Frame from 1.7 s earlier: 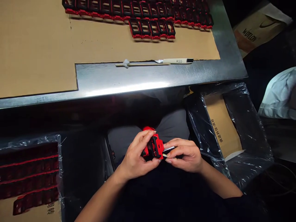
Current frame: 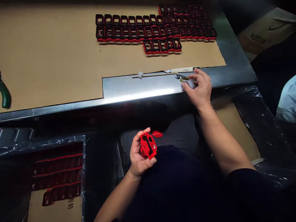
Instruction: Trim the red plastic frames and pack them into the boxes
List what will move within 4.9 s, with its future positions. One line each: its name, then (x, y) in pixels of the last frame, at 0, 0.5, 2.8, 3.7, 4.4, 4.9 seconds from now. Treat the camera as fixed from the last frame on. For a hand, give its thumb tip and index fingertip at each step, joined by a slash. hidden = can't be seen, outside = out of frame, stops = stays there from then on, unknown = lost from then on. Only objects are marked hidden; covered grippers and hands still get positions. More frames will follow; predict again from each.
red and black plastic frame: (149, 146) (159, 147) (214, 104) hidden hidden hidden
red and black plastic frame: (143, 152) (152, 150) hidden (163, 146) (163, 145) (166, 146)
left hand: (156, 160)/(141, 130) (165, 160)/(154, 135) unknown
right hand: (185, 84)/(188, 80) (163, 154)/(156, 152) (215, 105)/(216, 103) (157, 162)/(161, 157) (163, 157)/(164, 155) (175, 147)/(168, 148)

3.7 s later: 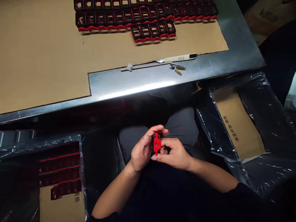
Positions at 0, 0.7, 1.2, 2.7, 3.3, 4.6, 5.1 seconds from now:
red and black plastic frame: (157, 144) (157, 142) (160, 143) (159, 144) (158, 144) (162, 147) (163, 149)
left hand: (147, 134)/(162, 128) (160, 148)/(157, 129) (158, 149)/(163, 133) (159, 153)/(157, 130) (161, 152)/(156, 130) (161, 154)/(150, 135) (162, 155)/(148, 133)
right hand: (150, 161)/(156, 155) (157, 155)/(159, 153) (169, 145)/(162, 146) (161, 151)/(159, 150) (160, 153)/(160, 150) (167, 143)/(165, 148) (169, 138)/(162, 144)

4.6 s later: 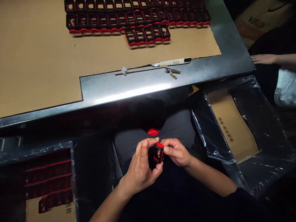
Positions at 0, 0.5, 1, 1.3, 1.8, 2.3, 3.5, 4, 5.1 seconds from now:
metal nail clipper: (173, 72) (173, 72) (173, 72) (173, 72) (173, 72) (164, 143) (167, 155) (166, 158) (179, 68)
red and black plastic frame: (159, 153) (160, 155) (157, 151) (156, 148) (144, 146) (151, 152) (157, 152) (156, 152) (143, 156)
left hand: (158, 159)/(146, 141) (159, 161)/(144, 140) (157, 159)/(145, 135) (158, 160)/(153, 138) (148, 154)/(137, 136) (150, 161)/(145, 141) (156, 159)/(156, 139) (160, 162)/(154, 140) (152, 163)/(136, 142)
right hand: (163, 149)/(162, 153) (166, 143)/(158, 148) (160, 150)/(159, 149) (156, 155)/(156, 155) (177, 86)/(180, 75) (168, 139)/(163, 134) (167, 164)/(164, 162) (166, 163)/(162, 164) (150, 158)/(143, 152)

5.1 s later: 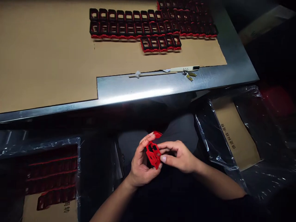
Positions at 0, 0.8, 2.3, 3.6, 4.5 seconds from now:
red and black plastic frame: (153, 155) (163, 163) (165, 167) (157, 158) (156, 153)
left hand: (161, 163)/(148, 141) (165, 166)/(161, 151) (168, 171)/(164, 157) (166, 173)/(158, 146) (160, 170)/(154, 141)
right hand: (159, 158)/(152, 151) (166, 160)/(164, 165) (167, 164)/(173, 170) (163, 162)/(159, 162) (161, 157)/(156, 156)

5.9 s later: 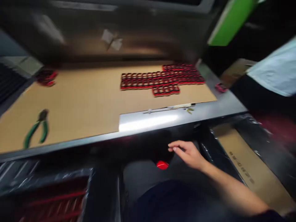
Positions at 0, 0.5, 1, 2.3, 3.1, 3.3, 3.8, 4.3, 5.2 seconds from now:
red and black plastic frame: (222, 89) (229, 84) (176, 154) (180, 179) stops
red and black plastic frame: (219, 87) (226, 84) (172, 149) (170, 181) (170, 187) stops
right hand: (174, 147)/(169, 146) (222, 80)/(224, 78) (173, 157)/(168, 143) (174, 205)/(171, 168) (183, 173)/(178, 174) (179, 185)/(179, 184) (177, 188)/(179, 188) stops

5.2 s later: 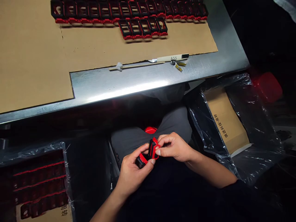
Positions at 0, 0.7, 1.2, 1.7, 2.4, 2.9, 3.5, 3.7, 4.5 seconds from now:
red and black plastic frame: (154, 149) (153, 147) (154, 146) (151, 144) (148, 145) (150, 145) (148, 148) (148, 144) (142, 144)
red and black plastic frame: (141, 160) (140, 158) (142, 159) (139, 156) (131, 155) (133, 156) (136, 160) (133, 158) (133, 158)
left hand: (153, 157)/(151, 145) (152, 155)/(148, 143) (154, 156)/(150, 143) (151, 152)/(146, 140) (143, 150)/(142, 144) (145, 150)/(142, 147) (147, 152)/(144, 155) (145, 152)/(142, 155) (145, 152)/(141, 157)
right hand: (153, 155)/(157, 154) (160, 132)/(154, 143) (149, 151)/(158, 153) (160, 128)/(156, 133) (152, 151)/(152, 138) (151, 147)/(147, 137) (145, 141)/(142, 140) (143, 150)/(139, 140) (150, 157)/(145, 132)

